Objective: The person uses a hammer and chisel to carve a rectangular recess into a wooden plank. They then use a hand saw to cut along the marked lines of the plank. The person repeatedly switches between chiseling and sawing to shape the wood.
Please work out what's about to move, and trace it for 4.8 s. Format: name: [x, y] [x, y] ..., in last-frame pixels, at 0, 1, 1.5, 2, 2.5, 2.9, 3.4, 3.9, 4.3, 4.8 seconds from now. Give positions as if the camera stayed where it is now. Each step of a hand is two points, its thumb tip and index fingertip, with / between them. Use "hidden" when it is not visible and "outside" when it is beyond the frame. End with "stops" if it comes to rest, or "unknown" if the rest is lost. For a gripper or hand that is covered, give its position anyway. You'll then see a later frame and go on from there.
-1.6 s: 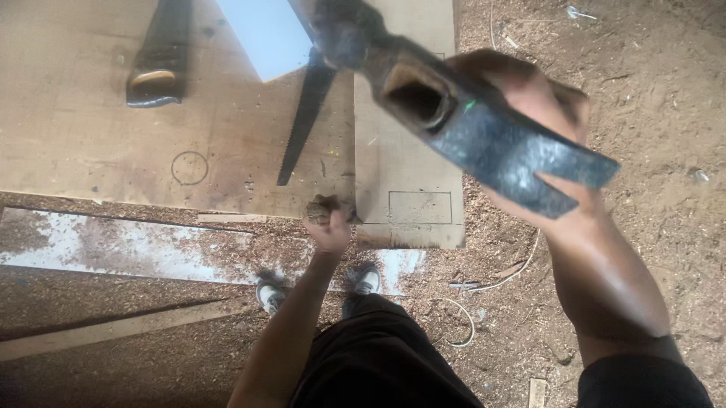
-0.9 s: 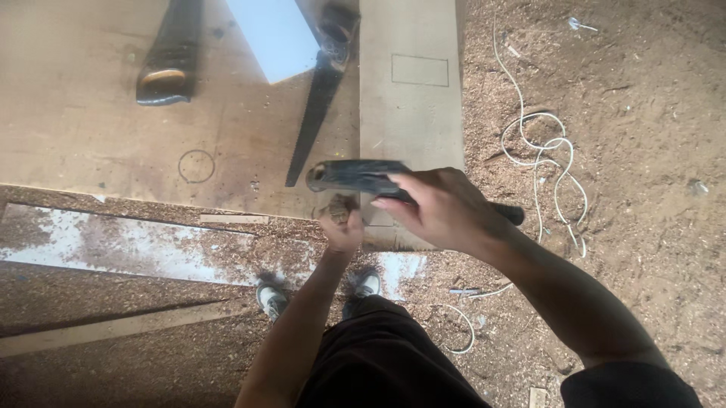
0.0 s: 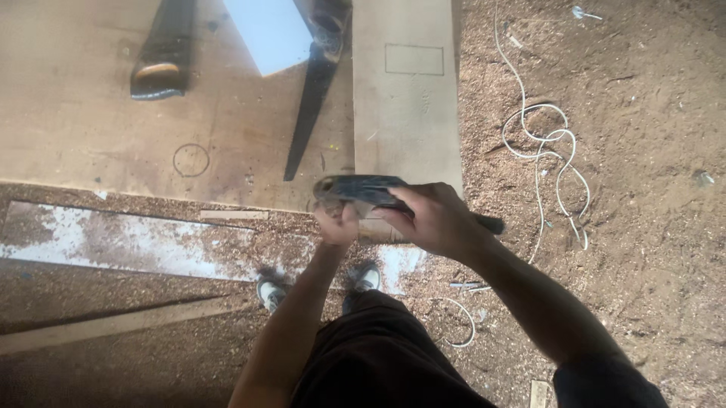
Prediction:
claw hammer with black handle: [386, 196] [384, 201] [433, 187] [430, 189] [429, 183] stops
chisel with wooden handle: [336, 212] [337, 216] [334, 211] [330, 187] [323, 209] [322, 212] [332, 235] [324, 178] [334, 163] [332, 204]
left hand: [341, 201]/[348, 201] [347, 200]/[349, 193] [336, 201]/[341, 204] [325, 167]/[325, 175] [311, 195]/[308, 207] [304, 208]/[303, 219] [316, 236]/[319, 244] [315, 159]/[316, 168] [327, 137]/[326, 146] [322, 191]/[323, 202]
right hand: [386, 211]/[383, 201] [389, 213]/[390, 204] [424, 187]/[431, 189] [416, 199]/[430, 184] [417, 194]/[429, 182] stops

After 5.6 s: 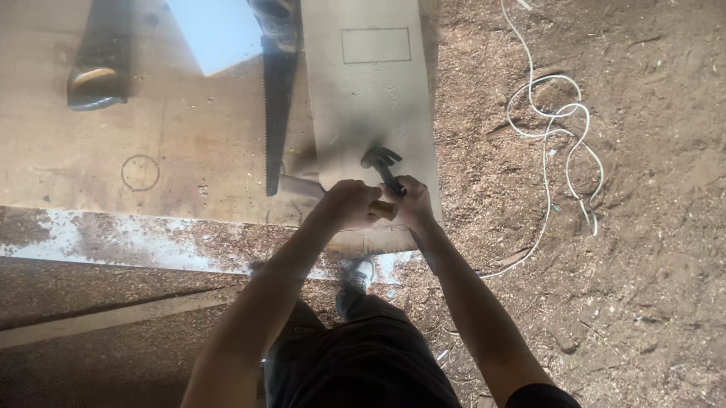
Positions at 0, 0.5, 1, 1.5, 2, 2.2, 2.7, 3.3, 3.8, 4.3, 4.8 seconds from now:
claw hammer with black handle: [394, 187] [397, 159] [404, 253] stops
chisel with wooden handle: [337, 198] [347, 180] [357, 189] stops
hand saw with worn brown handle: [279, 88] [279, 88] [279, 88] [279, 88] [279, 88] [279, 88] [279, 88] [294, 199] [309, 211] [326, 250] [339, 274]
wooden plank with marked rectangles: [370, 88] [370, 88] [370, 88] [370, 88] [370, 88] [370, 88] [370, 88] [399, 120] [385, 129] [385, 147] [381, 166]
left hand: [372, 214]/[368, 204] [375, 207]/[373, 206] [370, 207]/[363, 190] [364, 175]/[354, 172] [373, 188]/[359, 191] [379, 178]/[363, 185] [398, 177]/[380, 187] [403, 251]/[416, 253] [375, 255]/[389, 257] [374, 274]/[390, 272] [349, 263]/[365, 274]
right hand: [379, 185]/[389, 185] [391, 157]/[391, 150] [373, 176]/[369, 167] [362, 167]/[354, 162] [327, 67]/[304, 51] [323, 60]/[300, 45] [327, 66]/[299, 68] [357, 115]/[322, 127] [353, 183]/[330, 178] [356, 226]/[355, 220] [361, 241]/[362, 230]

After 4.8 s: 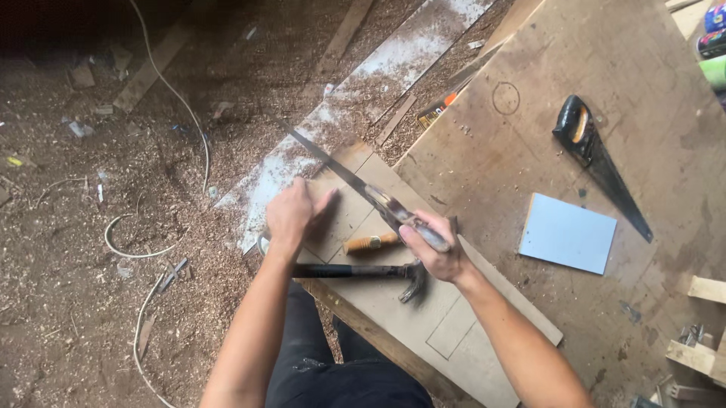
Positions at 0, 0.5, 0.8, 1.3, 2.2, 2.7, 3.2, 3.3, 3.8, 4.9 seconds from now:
hand saw with worn brown handle: [365, 190] [372, 185] [370, 188] [367, 189] [392, 218] [377, 204] [362, 186] [388, 213] [353, 173] [398, 216]
left hand: [336, 196]/[304, 200] [324, 182]/[311, 194] [323, 181]/[311, 194] [323, 179]/[310, 193] [324, 178]/[313, 197] [323, 180]/[311, 198] [327, 180]/[313, 199] [326, 178]/[314, 199] [326, 177]/[312, 195] [321, 175]/[310, 191]
right hand: [405, 239]/[409, 244] [406, 230]/[407, 233] [403, 236]/[407, 239] [409, 238]/[410, 242] [422, 266]/[429, 270] [395, 245]/[401, 245] [373, 216]/[377, 215] [411, 254]/[405, 236] [362, 202]/[371, 208] [420, 258]/[421, 258]

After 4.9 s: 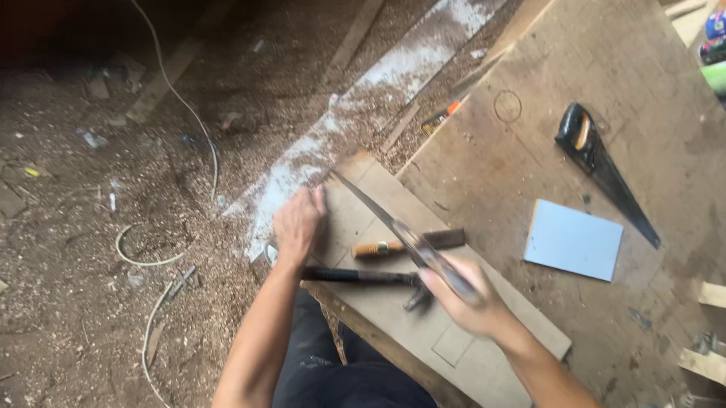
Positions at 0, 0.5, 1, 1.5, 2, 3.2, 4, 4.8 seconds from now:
hand saw with worn brown handle: [397, 230] [404, 241] [344, 188] [396, 237] [388, 229] [392, 225] [350, 204] [371, 215]
wooden plank with marked rectangles: [423, 295] [419, 294] [423, 282] [414, 293] [413, 282] [419, 288] [424, 297] [424, 288]
right hand: [418, 274]/[419, 273] [427, 280]/[423, 272] [345, 210]/[355, 215] [418, 275]/[425, 281] [405, 270]/[412, 274] [396, 260]/[402, 265] [355, 230]/[367, 235] [381, 245]/[381, 227]

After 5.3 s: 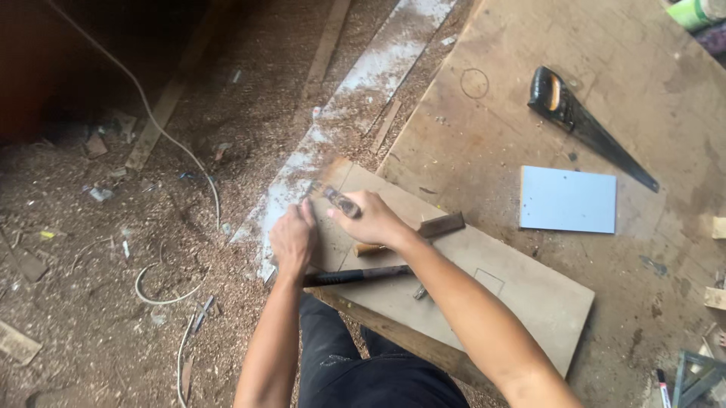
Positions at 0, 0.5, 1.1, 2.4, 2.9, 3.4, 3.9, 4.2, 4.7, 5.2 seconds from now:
hand saw with worn brown handle: [334, 197] [372, 225] [389, 235] [389, 232] [400, 232] [336, 192] [363, 207] [367, 219] [335, 196] [337, 196]
right hand: [336, 217]/[348, 220] [381, 251]/[384, 247] [398, 263]/[396, 257] [396, 254]/[390, 239] [418, 265]/[418, 265] [340, 214]/[351, 214] [361, 231]/[368, 224] [382, 239]/[381, 231] [341, 219]/[353, 220] [341, 218]/[354, 222]

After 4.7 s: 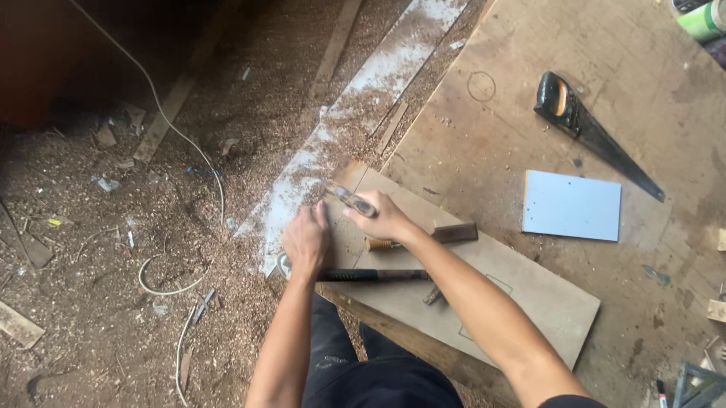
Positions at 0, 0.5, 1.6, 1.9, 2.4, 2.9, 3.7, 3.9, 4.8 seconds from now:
hand saw with worn brown handle: [343, 195] [344, 195] [399, 231] [407, 230] [408, 220] [375, 212] [335, 191] [380, 208] [344, 194]
right hand: [348, 217]/[360, 218] [348, 216]/[361, 220] [433, 275]/[436, 261] [434, 272]/[453, 277] [437, 253]/[448, 258] [391, 232]/[393, 233] [346, 211]/[354, 211] [396, 238]/[403, 238] [363, 219]/[372, 225]

